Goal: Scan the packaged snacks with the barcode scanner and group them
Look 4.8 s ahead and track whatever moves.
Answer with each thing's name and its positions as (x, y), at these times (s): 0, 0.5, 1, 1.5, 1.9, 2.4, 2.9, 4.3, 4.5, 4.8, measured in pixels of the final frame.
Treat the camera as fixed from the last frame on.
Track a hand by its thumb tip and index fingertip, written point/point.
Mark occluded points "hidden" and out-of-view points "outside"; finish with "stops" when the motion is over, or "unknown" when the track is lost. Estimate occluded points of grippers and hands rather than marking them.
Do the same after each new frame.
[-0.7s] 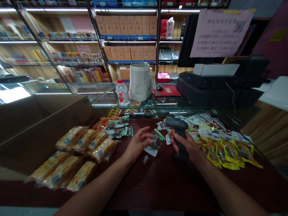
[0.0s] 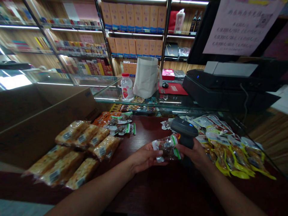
black handheld barcode scanner: (185, 134) (187, 134) (181, 136) (177, 138) (177, 138) (196, 131) (199, 130) (196, 132) (198, 132) (191, 134)
green-edged clear snack packet: (166, 149) (165, 142) (152, 126) (150, 124) (151, 123) (158, 125) (179, 131) (182, 135) (182, 135) hidden
green-edged clear snack packet: (120, 122) (120, 122) (120, 122) (120, 122) (120, 122) (120, 122) (120, 122) (123, 120) (122, 119) (154, 128)
left hand: (164, 153)/(166, 145) (163, 147)/(161, 148) (151, 132)/(150, 134) (150, 130)/(149, 132) (149, 130)/(148, 132) (154, 131)/(154, 132) (174, 131)/(175, 133) (127, 121)/(124, 119) (123, 121)/(119, 114) (154, 134)/(151, 110)
right hand: (174, 144)/(176, 140) (176, 142)/(178, 142) (178, 139)/(176, 147) (173, 142)/(174, 150) (173, 141)/(174, 149) (198, 126)/(188, 128) (201, 125)/(190, 127) (197, 127)/(188, 130) (199, 127)/(189, 129) (186, 134)/(182, 134)

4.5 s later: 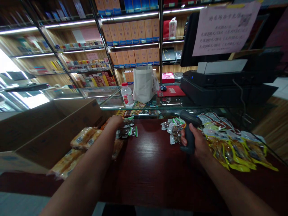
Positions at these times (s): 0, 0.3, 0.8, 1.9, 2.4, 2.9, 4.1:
black handheld barcode scanner: (190, 128) (184, 131) (183, 130) (183, 131) (177, 134) (176, 134) (198, 125)
green-edged clear snack packet: (125, 124) (150, 128) (167, 142) (151, 126) (148, 124) (149, 123) (181, 146)
left hand: (125, 125)/(122, 119) (152, 134)/(148, 113) (167, 146)/(160, 130) (151, 131)/(150, 131) (148, 129)/(148, 129) (148, 129)/(148, 128) (183, 146)/(180, 147)
right hand: (190, 124)/(183, 127) (179, 131)/(177, 131) (173, 137)/(174, 133) (176, 132)/(176, 131) (173, 137)/(174, 144) (172, 137)/(175, 145) (201, 120)/(191, 125)

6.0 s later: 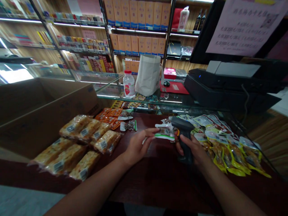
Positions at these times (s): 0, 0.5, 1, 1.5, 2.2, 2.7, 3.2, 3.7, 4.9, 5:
black handheld barcode scanner: (184, 134) (184, 135) (184, 134) (179, 137) (179, 136) (197, 129) (197, 130) (195, 130) (189, 132) (189, 132)
green-edged clear snack packet: (165, 132) (168, 144) (153, 128) (141, 119) (143, 120) (156, 126) (165, 128) stops
left hand: (153, 138)/(155, 139) (160, 140)/(157, 126) (152, 131)/(150, 131) (141, 124)/(136, 126) (142, 124)/(138, 125) (149, 126)/(146, 126) (157, 123)/(154, 123) (129, 115)/(128, 115) unknown
right hand: (179, 136)/(176, 136) (175, 143)/(176, 142) (179, 134)/(176, 133) (174, 142)/(174, 147) (175, 140)/(176, 147) (198, 125)/(190, 127) (197, 125)/(190, 129) (195, 126)/(189, 129) (187, 129)/(182, 130) (187, 129)/(181, 130)

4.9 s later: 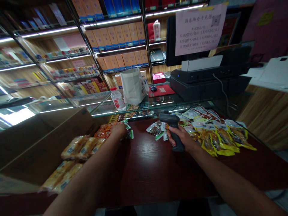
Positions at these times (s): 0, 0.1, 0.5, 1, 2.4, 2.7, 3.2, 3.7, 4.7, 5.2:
black handheld barcode scanner: (172, 128) (172, 129) (171, 127) (170, 128) (164, 134) (167, 132) (175, 127) (175, 127) (169, 130) (166, 133)
green-edged clear snack packet: hidden hidden (152, 139) (154, 140) (139, 127) (140, 127) (151, 127) (154, 127) stops
green-edged clear snack packet: (129, 135) (129, 135) (129, 135) (129, 135) (129, 135) (129, 135) (129, 135) (129, 135) (146, 144) (156, 153)
right hand: (169, 127)/(167, 129) (168, 127)/(167, 129) (164, 131)/(166, 130) (161, 136)/(166, 131) (159, 138)/(164, 144) (162, 134)/(164, 138) (172, 123)/(169, 127) (172, 123)/(169, 127) (164, 133)/(164, 133) (159, 145)/(162, 139)

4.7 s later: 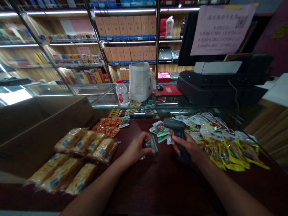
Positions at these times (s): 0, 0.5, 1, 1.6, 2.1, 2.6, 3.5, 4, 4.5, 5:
black handheld barcode scanner: (177, 134) (174, 137) (180, 132) (171, 138) (172, 138) (187, 131) (185, 134) (183, 134) (177, 136) (171, 140)
green-edged clear snack packet: (149, 146) (159, 158) (159, 145) (143, 128) (143, 127) (153, 138) (165, 148) stops
green-edged clear snack packet: (124, 122) (124, 122) (124, 122) (124, 122) (124, 122) (124, 122) (124, 122) (137, 130) (143, 143) (156, 149)
left hand: (154, 151)/(149, 141) (163, 167)/(161, 147) (157, 149)/(159, 147) (143, 132)/(140, 134) (143, 132)/(142, 134) (151, 139)/(149, 139) (142, 127)/(139, 124) (140, 135)/(140, 133) (140, 145)/(141, 141) (148, 154)/(154, 152)
right hand: (172, 137)/(170, 136) (165, 149)/(167, 142) (170, 140)/(173, 137) (167, 141)/(167, 145) (167, 142)/(167, 145) (185, 126)/(179, 130) (182, 129)/(176, 133) (180, 130)/(176, 135) (174, 135)/(171, 136) (164, 149)/(166, 147)

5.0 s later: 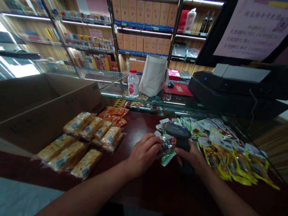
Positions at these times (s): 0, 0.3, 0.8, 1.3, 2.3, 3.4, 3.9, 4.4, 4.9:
black handheld barcode scanner: (180, 140) (185, 138) (184, 138) (204, 134) (183, 142) (204, 133) (203, 133) (199, 136) (192, 140)
green-edged clear snack packet: (166, 147) (166, 146) (168, 152) (160, 135) (152, 125) (166, 129) (174, 127) (171, 130) (171, 130)
left hand: (157, 150)/(163, 150) (162, 155)/(159, 129) (162, 154)/(158, 153) (156, 141)/(151, 141) (147, 132)/(144, 134) (162, 128)/(157, 129) (171, 124)/(171, 124) (126, 137)/(128, 131) (72, 130)/(59, 117)
right hand: (173, 149)/(174, 146) (175, 149)/(176, 142) (175, 149)/(177, 142) (195, 136)/(191, 133) (178, 144)/(179, 155) (207, 128)/(196, 130) (204, 128)/(195, 131) (199, 131)/(191, 135) (190, 136)/(184, 139)

